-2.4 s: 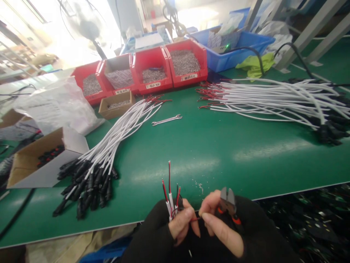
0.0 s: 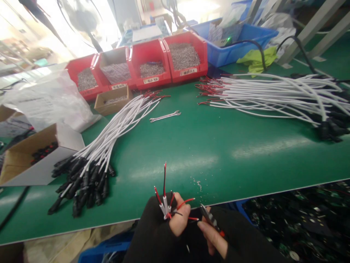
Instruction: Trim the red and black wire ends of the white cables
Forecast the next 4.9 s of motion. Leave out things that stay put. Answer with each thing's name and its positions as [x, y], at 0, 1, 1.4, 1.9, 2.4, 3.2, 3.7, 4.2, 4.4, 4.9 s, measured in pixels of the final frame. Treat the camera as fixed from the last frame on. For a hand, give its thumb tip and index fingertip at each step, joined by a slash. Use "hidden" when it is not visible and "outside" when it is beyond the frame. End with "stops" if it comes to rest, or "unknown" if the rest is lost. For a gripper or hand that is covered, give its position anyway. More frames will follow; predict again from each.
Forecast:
bunch of white cables with red and black wire ends: [166, 207] [168, 208] [166, 207] [167, 207] [169, 207] [168, 206] [168, 205] [175, 208] [180, 214] [170, 207]
orange-handled wire cutters: [211, 219] [210, 215] [207, 218] [206, 220] [207, 222] [207, 222] [206, 218] [227, 196] [228, 196] [224, 189]
left hand: [187, 202]/[180, 222] [191, 196]/[191, 222] [196, 206]/[193, 218] [194, 210]/[192, 219] [189, 208]/[186, 216] [191, 211]/[189, 214] [194, 208]/[192, 214] [196, 211]/[194, 223] [206, 212]/[208, 219] [197, 204]/[199, 218]
right hand: [199, 222]/[208, 246] [195, 216]/[205, 255] [196, 221]/[192, 235] [196, 223]/[187, 228] [196, 224]/[193, 240] [196, 223]/[186, 226] [193, 223]/[179, 214] [200, 205]/[199, 208] [195, 203]/[193, 202] [199, 194]/[199, 206]

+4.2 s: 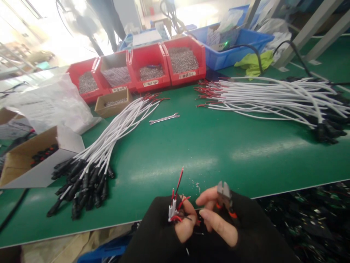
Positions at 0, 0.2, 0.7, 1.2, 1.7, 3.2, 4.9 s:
bunch of white cables with red and black wire ends: [174, 210] [179, 215] [169, 209] [177, 214] stops
orange-handled wire cutters: [225, 198] [226, 198] [222, 191] [229, 198] [220, 205] [209, 215] [210, 214]
left hand: [195, 213]/[192, 225] [204, 214]/[207, 221] [196, 205]/[198, 220] [199, 205]/[199, 224] [200, 205]/[197, 230] [195, 206]/[205, 205] [196, 203]/[205, 203]
right hand: [198, 207]/[198, 210] [193, 205]/[192, 204] [197, 196]/[197, 208] [201, 201]/[200, 208] [201, 205]/[197, 216] [198, 214]/[184, 232] [197, 217]/[205, 250]

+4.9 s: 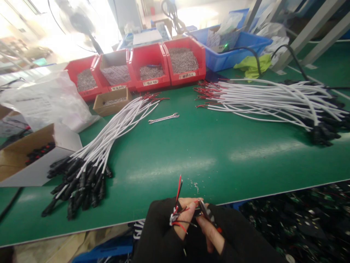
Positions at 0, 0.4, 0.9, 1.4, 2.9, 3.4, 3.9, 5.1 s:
bunch of white cables with red and black wire ends: [175, 216] [175, 215] [175, 215] [175, 215] [167, 219] [166, 218] [176, 221] [173, 222]
orange-handled wire cutters: [207, 214] [207, 214] [207, 214] [207, 213] hidden [222, 217] hidden [222, 203]
left hand: [194, 203]/[203, 203] [193, 202]/[201, 203] [194, 203]/[202, 204] [192, 203]/[200, 205] [193, 213]/[190, 239] [193, 206]/[181, 233] [198, 221]/[198, 224] [197, 215]/[192, 239]
right hand: [195, 218]/[202, 250] [191, 217]/[199, 244] [196, 215]/[206, 257] [193, 216]/[193, 235] unknown

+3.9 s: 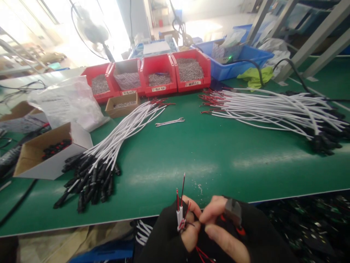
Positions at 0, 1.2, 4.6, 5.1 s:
bunch of white cables with red and black wire ends: [181, 219] [179, 218] hidden [173, 212]
orange-handled wire cutters: hidden [226, 202] [207, 219] [207, 220]
left hand: [202, 220]/[201, 223] [201, 213]/[196, 237] unknown

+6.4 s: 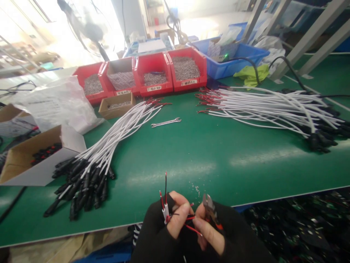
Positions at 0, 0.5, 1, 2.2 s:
bunch of white cables with red and black wire ends: [166, 213] [168, 224] [171, 220] [176, 226]
orange-handled wire cutters: [211, 210] [223, 215] hidden [222, 200]
left hand: [189, 201]/[190, 216] [197, 214]/[190, 230] [192, 213]/[189, 221] [205, 219]/[210, 210]
right hand: [189, 215]/[195, 238] [195, 223]/[192, 221] unknown

